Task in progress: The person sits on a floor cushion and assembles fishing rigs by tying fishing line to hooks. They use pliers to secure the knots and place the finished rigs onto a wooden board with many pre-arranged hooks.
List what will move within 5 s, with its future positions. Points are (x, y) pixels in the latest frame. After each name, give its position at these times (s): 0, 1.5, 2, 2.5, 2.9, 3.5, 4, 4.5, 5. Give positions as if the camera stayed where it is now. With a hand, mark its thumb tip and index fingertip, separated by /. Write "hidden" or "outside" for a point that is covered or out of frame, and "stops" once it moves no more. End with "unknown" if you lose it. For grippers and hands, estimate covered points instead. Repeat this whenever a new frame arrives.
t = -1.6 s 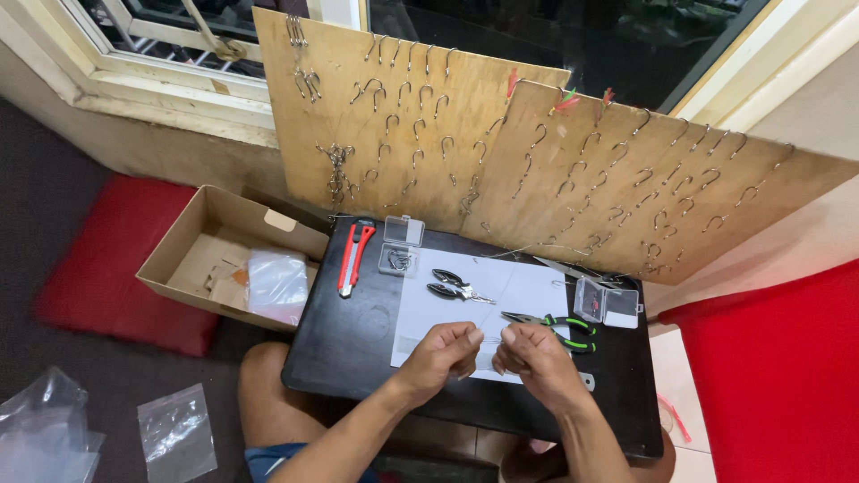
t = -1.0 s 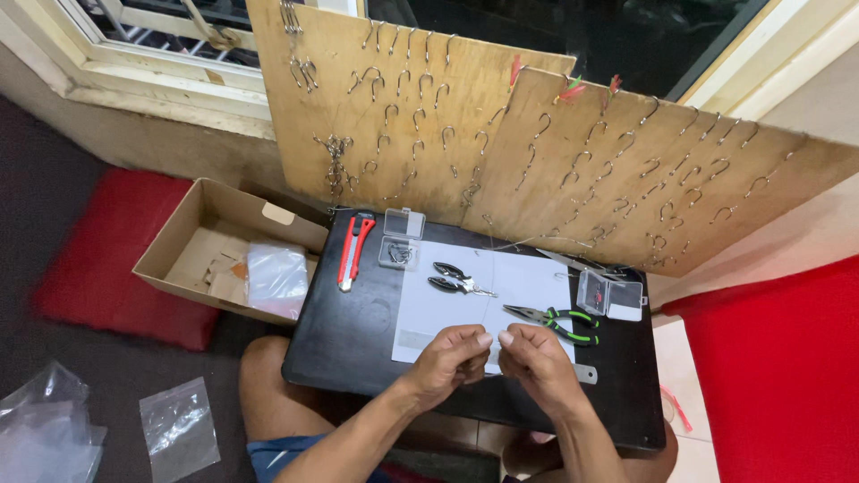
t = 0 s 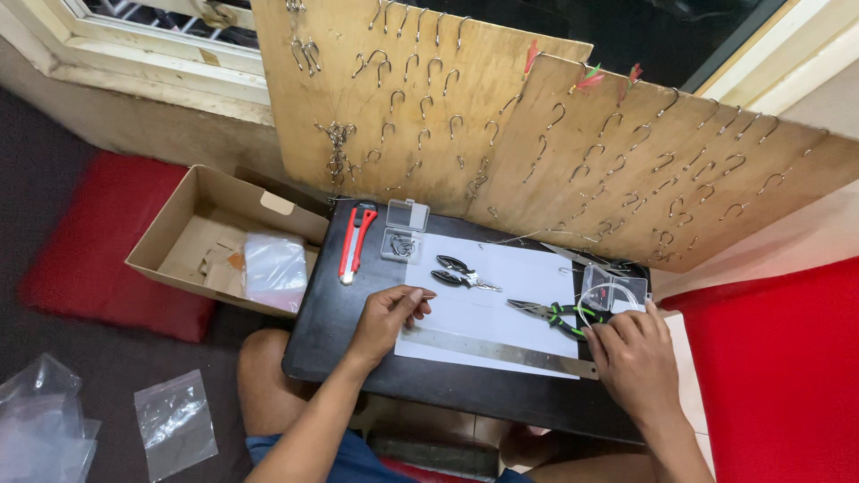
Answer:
coil of silver fishing wire: (607, 307) (600, 370) (605, 372) (601, 373) (608, 379) (597, 362) (603, 360) (599, 364) (596, 362)
small metal fishing hook: hidden hidden hidden hidden hidden hidden (447, 262) (476, 279) (461, 268)
left hand: (420, 293)/(434, 297) (438, 307)/(439, 316) (437, 311)/(435, 314) (432, 312)/(431, 318) (423, 299)/(421, 288) (408, 244)/(410, 243) (447, 266)/(446, 257) (467, 286)/(471, 284) (460, 266)/(457, 279)
right hand: (585, 329)/(596, 332) (465, 311)/(463, 308) (468, 316)/(469, 314) (469, 317)/(468, 319) (480, 305)/(478, 302) (478, 277)/(472, 273) (496, 275)/(486, 272) (482, 280)/(479, 278) (493, 270)/(487, 270)

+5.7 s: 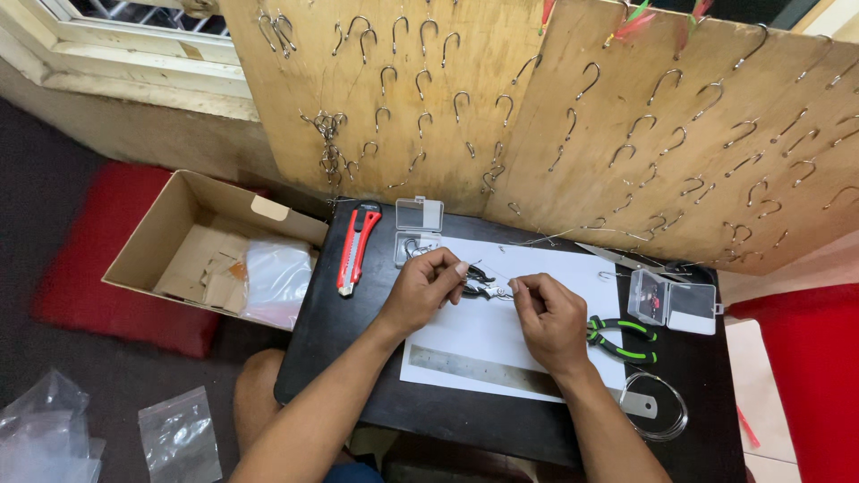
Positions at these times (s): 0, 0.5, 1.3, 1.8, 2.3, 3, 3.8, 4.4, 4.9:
coil of silver fishing wire: (654, 405) (659, 410) (666, 412) (667, 408) (685, 406) (685, 405) (683, 407) stops
small metal fishing hook: (471, 266) (479, 269) (484, 279) (480, 278) (486, 285) (486, 289) stops
left hand: (467, 265)/(466, 280) (474, 272)/(474, 278) (475, 282)/(488, 271) (470, 278)/(484, 271) (478, 285)/(491, 274) (480, 290)/(491, 282) (489, 290)/(498, 284) (484, 296)/(490, 293) (488, 296)/(482, 297)
right hand: (517, 280)/(512, 288) (513, 283)/(505, 279) (517, 288)/(506, 286) (514, 294)/(507, 292) (500, 291)/(498, 284) stops

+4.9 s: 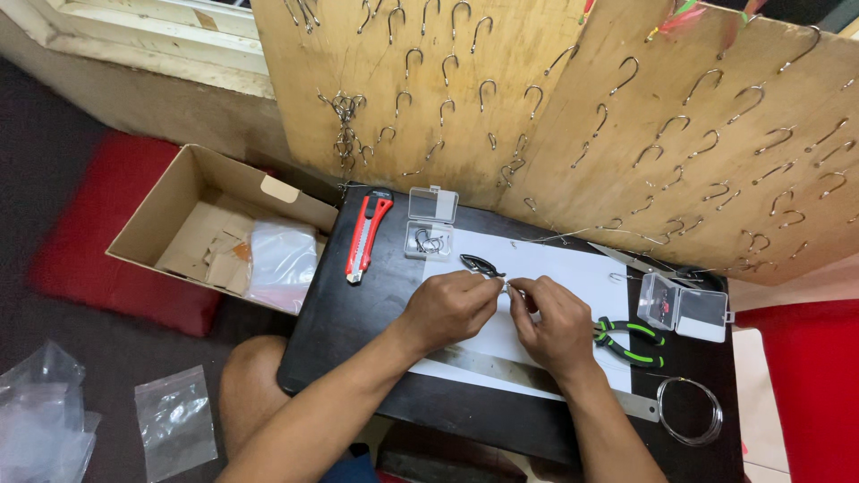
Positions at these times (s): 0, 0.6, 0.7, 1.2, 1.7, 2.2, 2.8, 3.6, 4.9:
coil of silver fishing wire: (690, 411) (677, 403) (675, 403) (678, 404) (672, 401) (669, 410) (676, 417) (673, 405) (671, 404)
left hand: (500, 291)/(494, 292) (497, 287)/(491, 290) (496, 283)/(486, 290) (496, 276)/(502, 269) (495, 274)/(505, 266) (495, 280)/(504, 273) (494, 286)/(505, 281) (499, 292)/(505, 293) (499, 285)/(508, 276)

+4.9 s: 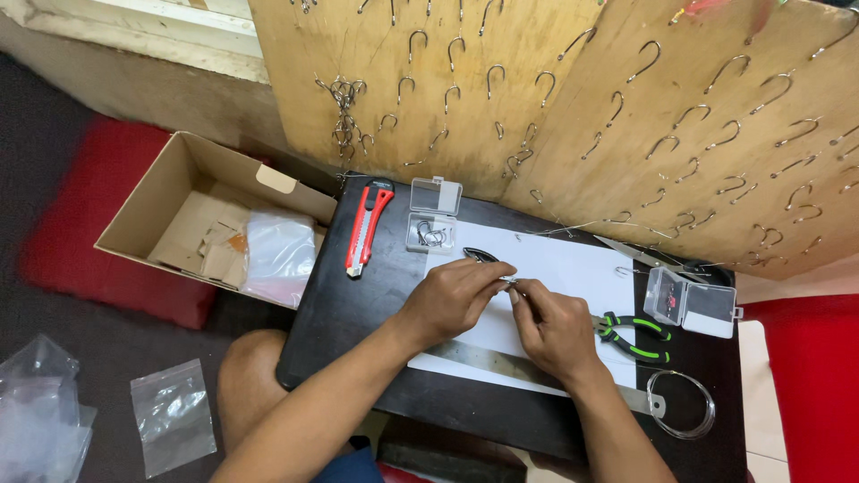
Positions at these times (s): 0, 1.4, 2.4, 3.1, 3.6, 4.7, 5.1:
coil of silver fishing wire: (680, 404) (672, 394) (672, 394) (669, 397) (661, 341) (660, 353) (663, 353)
small metal fishing hook: (509, 282) (506, 292) (506, 291) (514, 299) hidden hidden (514, 304)
left hand: (504, 280)/(514, 271) (493, 284)/(501, 295) (493, 285)/(504, 296) (495, 294)/(501, 306) (491, 278)/(499, 287) (487, 277)/(494, 288) (492, 291)/(503, 303)
right hand: (515, 293)/(511, 291) (507, 294)/(492, 297) (513, 286)/(498, 295) (523, 288)/(518, 298) (498, 301)/(496, 311) (501, 302)/(497, 312) (523, 294)/(518, 306)

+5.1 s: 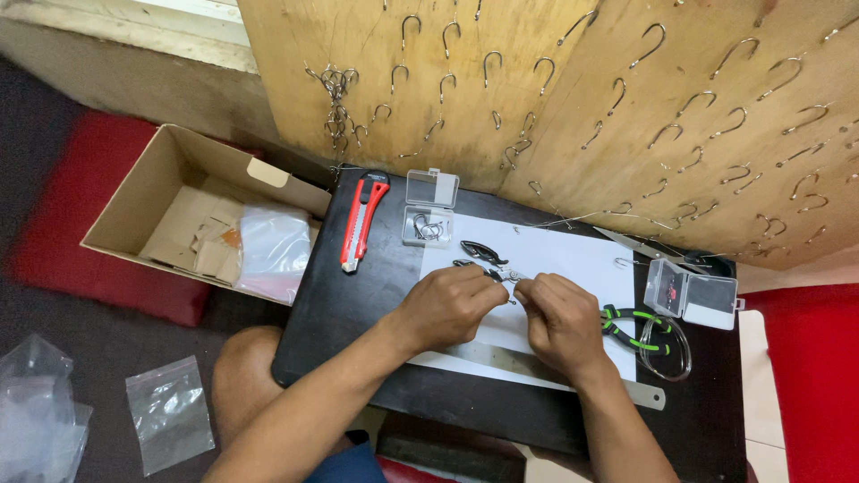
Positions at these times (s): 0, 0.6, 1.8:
right hand: (520, 289)/(516, 301) (508, 279)/(497, 292) (509, 305)/(506, 315)

